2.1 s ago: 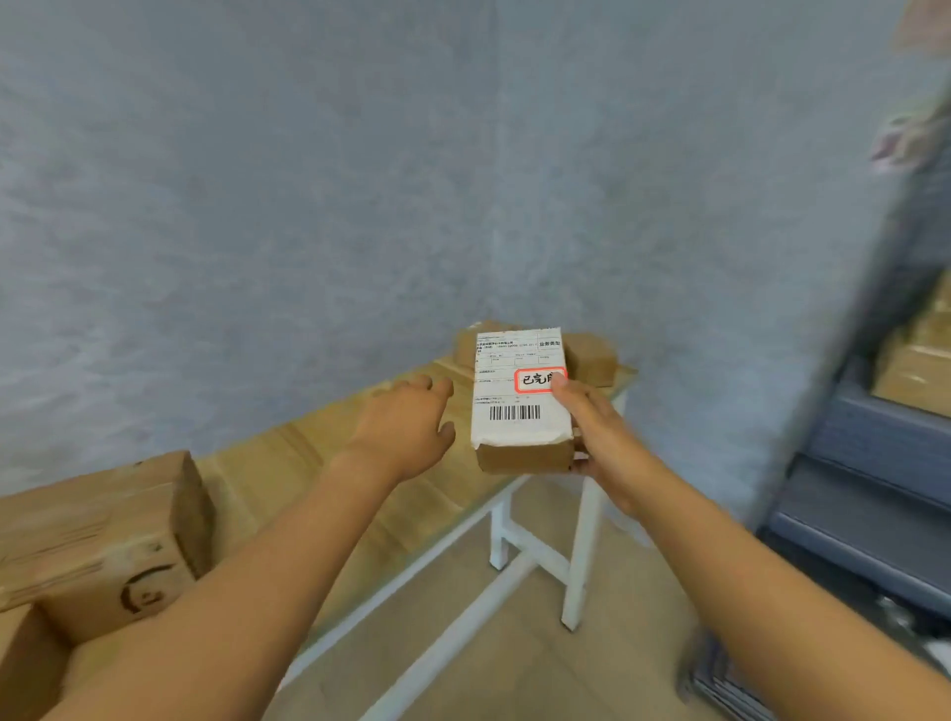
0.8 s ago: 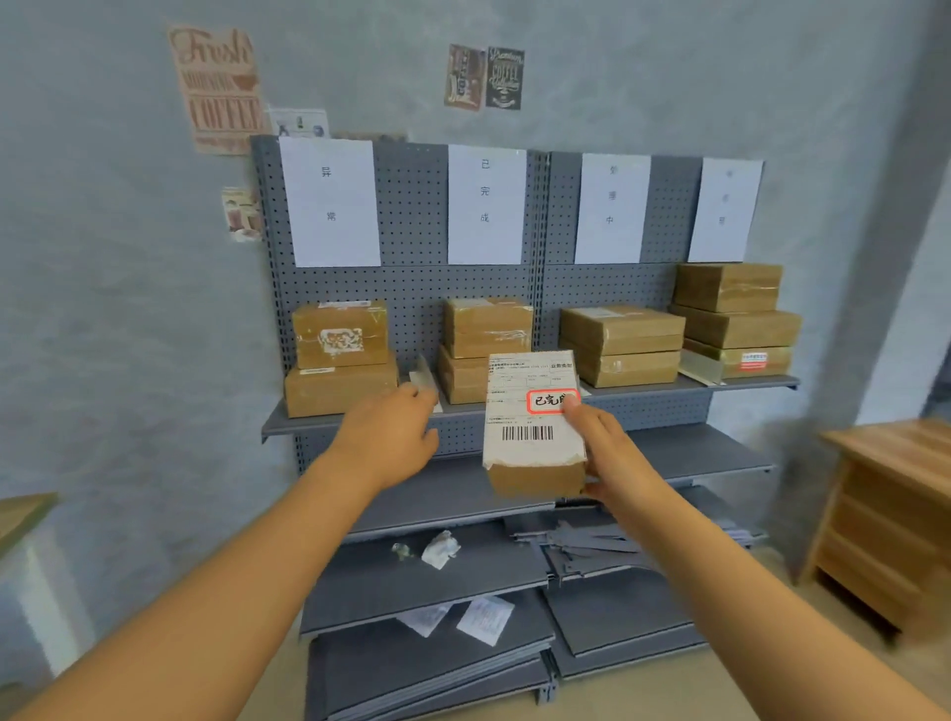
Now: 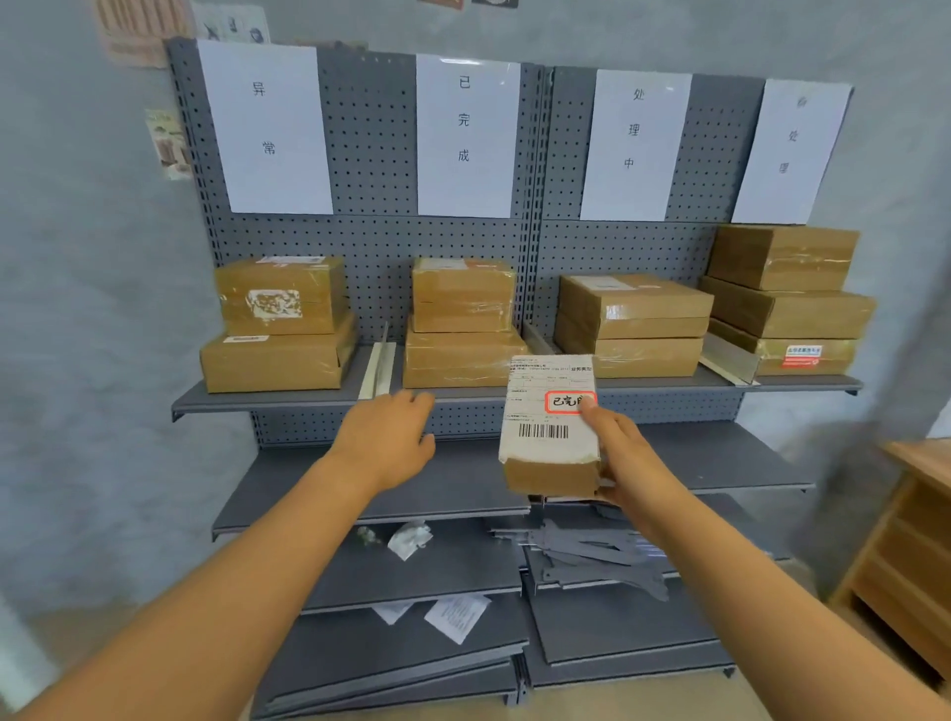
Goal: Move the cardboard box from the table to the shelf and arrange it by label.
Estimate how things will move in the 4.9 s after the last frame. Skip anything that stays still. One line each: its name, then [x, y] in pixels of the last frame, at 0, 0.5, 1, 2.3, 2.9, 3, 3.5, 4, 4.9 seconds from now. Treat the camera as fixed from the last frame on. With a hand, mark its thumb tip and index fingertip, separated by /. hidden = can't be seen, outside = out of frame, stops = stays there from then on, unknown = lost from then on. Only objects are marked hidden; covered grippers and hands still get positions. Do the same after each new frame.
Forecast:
small oblong cardboard box with white 已完成 label: [550, 422] [506, 334] [483, 312] [480, 311] hidden hidden hidden hidden hidden
left hand: [433, 426]/[428, 401] [447, 352]/[445, 344] [453, 330]/[446, 318] [298, 342]/[288, 326] outside outside unknown
right hand: [582, 399]/[581, 413] [511, 332]/[549, 334] [482, 309]/[514, 323] [350, 343]/[338, 323] outside outside unknown

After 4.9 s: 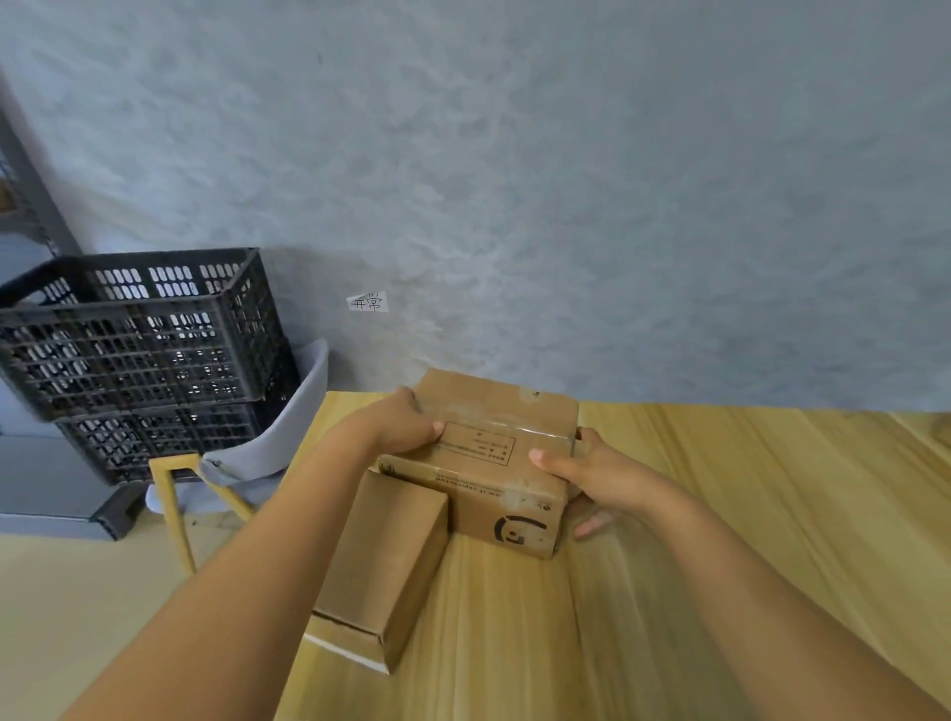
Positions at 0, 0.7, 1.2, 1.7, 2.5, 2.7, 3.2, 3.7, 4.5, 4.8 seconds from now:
large SF Express cardboard box with 异常件 sticker: [483, 458] [481, 447] [513, 388] [523, 402] [530, 415] [548, 419] [634, 438] [613, 465] [610, 414] [746, 391]
left hand: [438, 422]/[411, 399] [423, 434]/[418, 421] [422, 412]/[428, 365] [449, 414]/[440, 369] [452, 408]/[450, 361] [467, 390]/[478, 347] [553, 407]/[487, 351] [554, 440]/[513, 404] [541, 389]/[531, 377] [595, 335]/[602, 345]
right hand: [526, 457]/[551, 441] [528, 461]/[543, 423] [594, 381]/[592, 386] [627, 367]/[601, 377] [575, 423]/[592, 406] [576, 424]/[625, 390] [625, 394]/[707, 334] [677, 442]/[704, 456] [701, 407]/[661, 420] [873, 407]/[802, 415]

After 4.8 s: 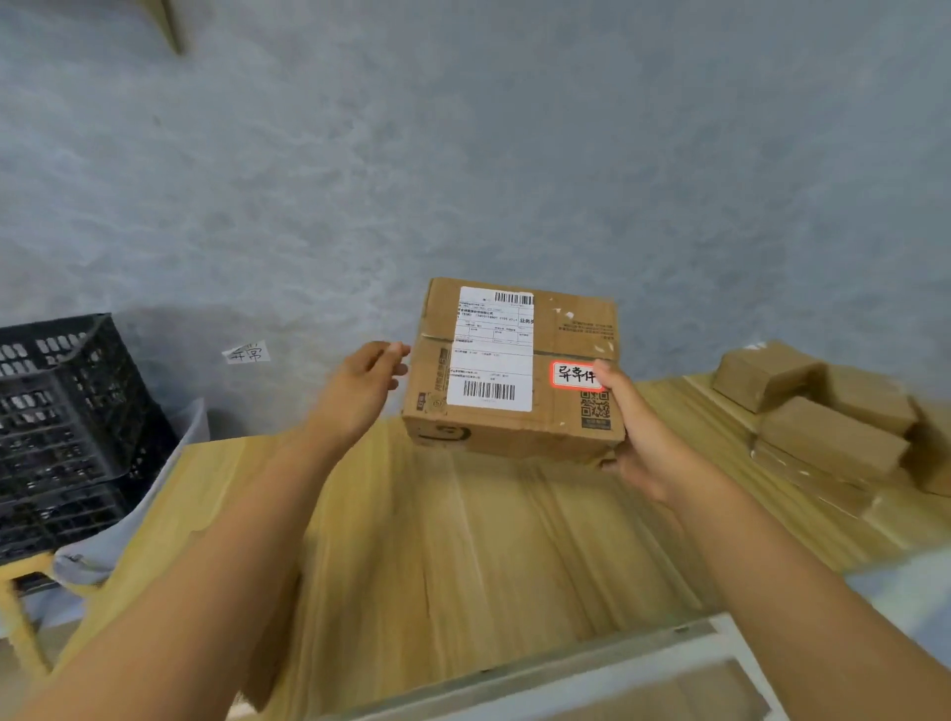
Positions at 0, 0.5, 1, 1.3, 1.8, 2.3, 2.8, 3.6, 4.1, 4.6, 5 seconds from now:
large SF Express cardboard box with 异常件 sticker: [514, 369] [850, 516] outside hidden hidden hidden hidden hidden hidden hidden hidden
small cardboard box with white 处理中 label: [826, 450] [826, 450] [826, 450] [826, 450] [826, 450] [826, 450] [826, 450] [826, 450] [826, 450] [826, 450] [798, 457]
left hand: [396, 343]/[411, 351] [650, 451]/[650, 420] outside outside unknown
right hand: [596, 365]/[564, 381] outside unknown

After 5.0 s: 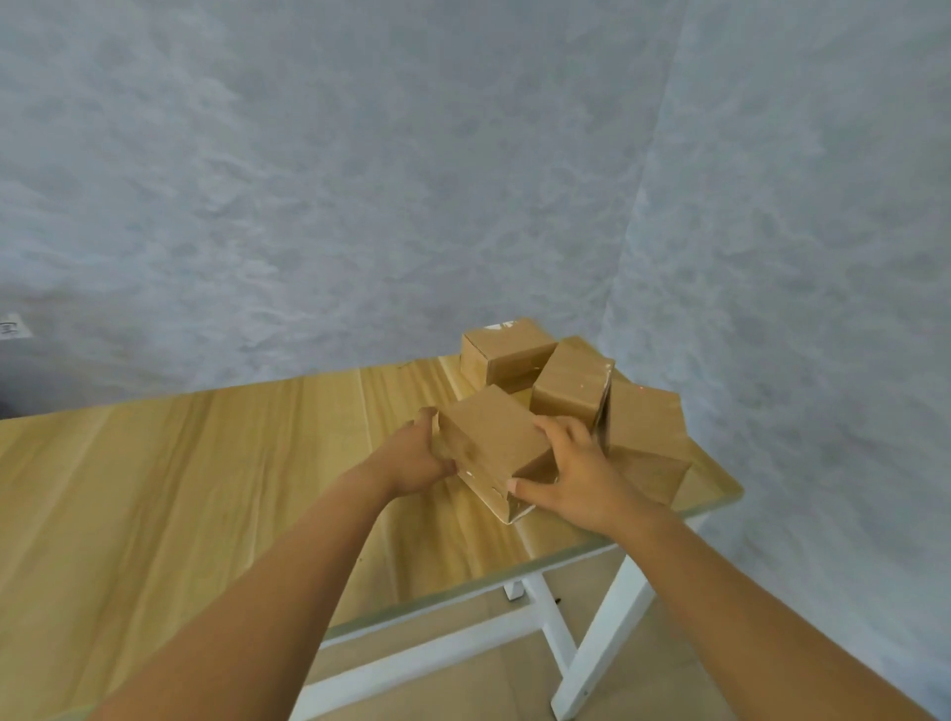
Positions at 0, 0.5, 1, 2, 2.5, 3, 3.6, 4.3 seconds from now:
small cardboard box with white 处理中 label: [496, 449] [465, 376] [463, 361] [454, 360] [464, 338] [543, 355] [885, 580] hidden
left hand: [460, 466]/[435, 407] [435, 353]/[431, 348] [421, 340]/[413, 343] [412, 310]/[401, 310] [407, 286]/[433, 312] [456, 354]/[456, 331] [700, 475]/[716, 436] unknown
right hand: [507, 484]/[530, 416] [497, 346]/[490, 363] [507, 318]/[483, 359] [480, 357]/[466, 358] [488, 344]/[471, 344] [575, 340]/[553, 346] outside/[935, 613] unknown

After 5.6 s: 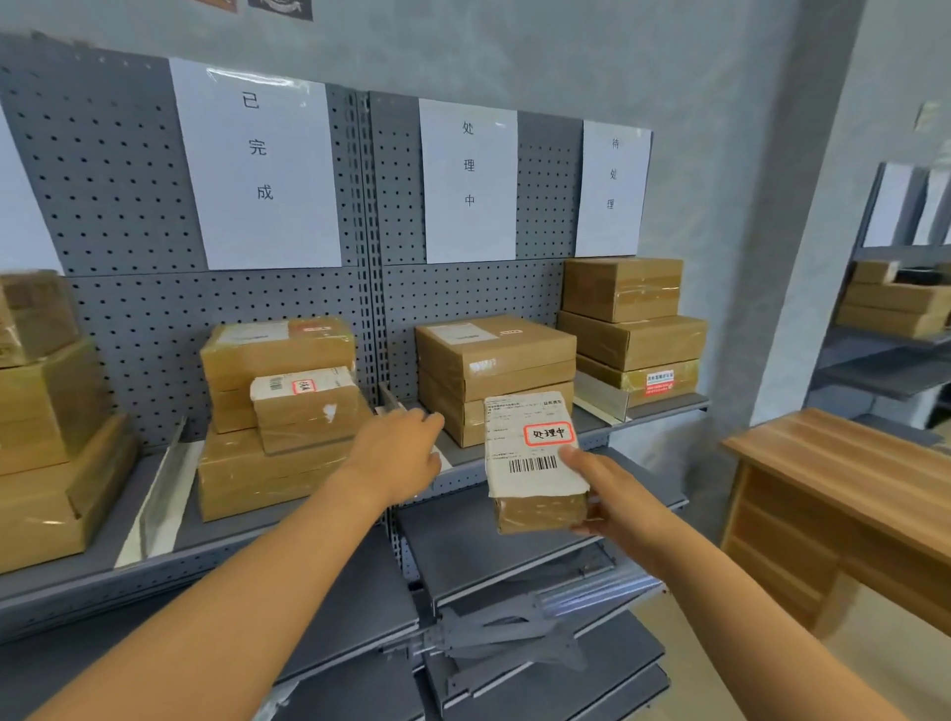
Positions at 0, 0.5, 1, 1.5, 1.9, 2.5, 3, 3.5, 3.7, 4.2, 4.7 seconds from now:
small cardboard box with white 处理中 label: [533, 459] [559, 391] [513, 300] [461, 311] [499, 292] hidden hidden hidden hidden hidden hidden
left hand: [439, 441]/[436, 426] [484, 393]/[471, 376] [436, 330]/[426, 319] [416, 330]/[405, 319] [410, 350]/[392, 337] [144, 664]/[71, 647] unknown
right hand: [561, 444]/[551, 458] [581, 375]/[565, 385] [528, 284]/[516, 302] [474, 286]/[469, 315] [456, 307]/[442, 283] [268, 542]/[196, 527] outside unknown

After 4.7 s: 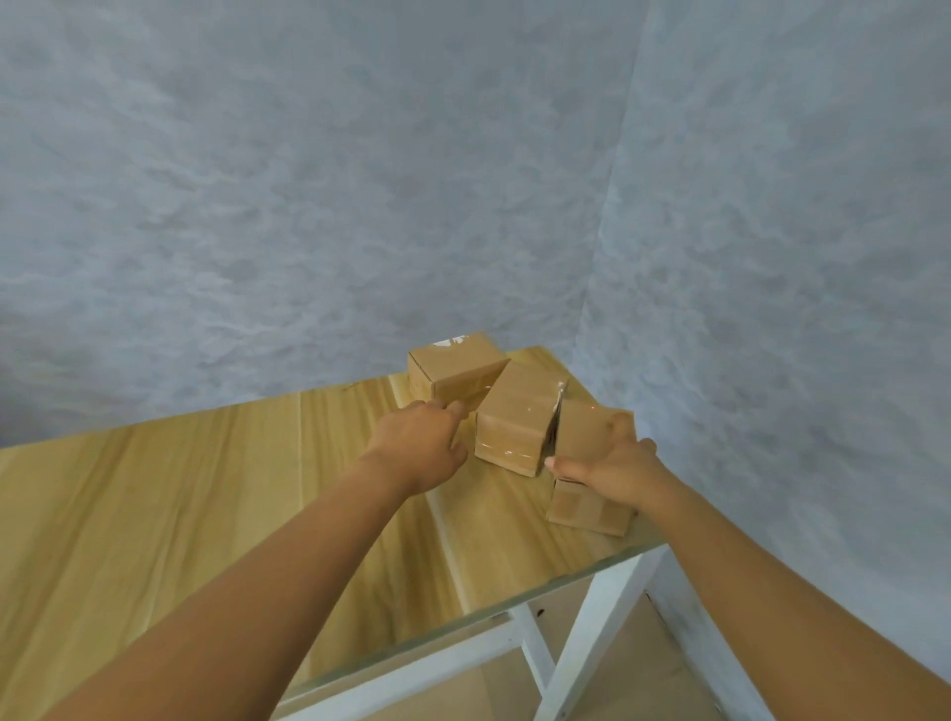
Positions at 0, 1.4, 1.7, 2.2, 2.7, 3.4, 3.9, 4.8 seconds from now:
small squarish cardboard box with wraparound 已完成 label: [593, 465] [531, 362] [476, 378] [438, 435] [427, 448] [480, 403] [545, 480] hidden
left hand: [464, 435]/[461, 408] [522, 380]/[523, 383] [503, 383]/[462, 381] [420, 448]/[447, 437] [378, 428]/[405, 428] [389, 433]/[380, 399] [429, 461]/[433, 423] unknown
right hand: [543, 467]/[609, 416] [534, 390]/[568, 356] [468, 444]/[538, 344] [448, 465]/[479, 411] [461, 438]/[504, 379] [546, 360]/[518, 378] [636, 443]/[594, 461] unknown

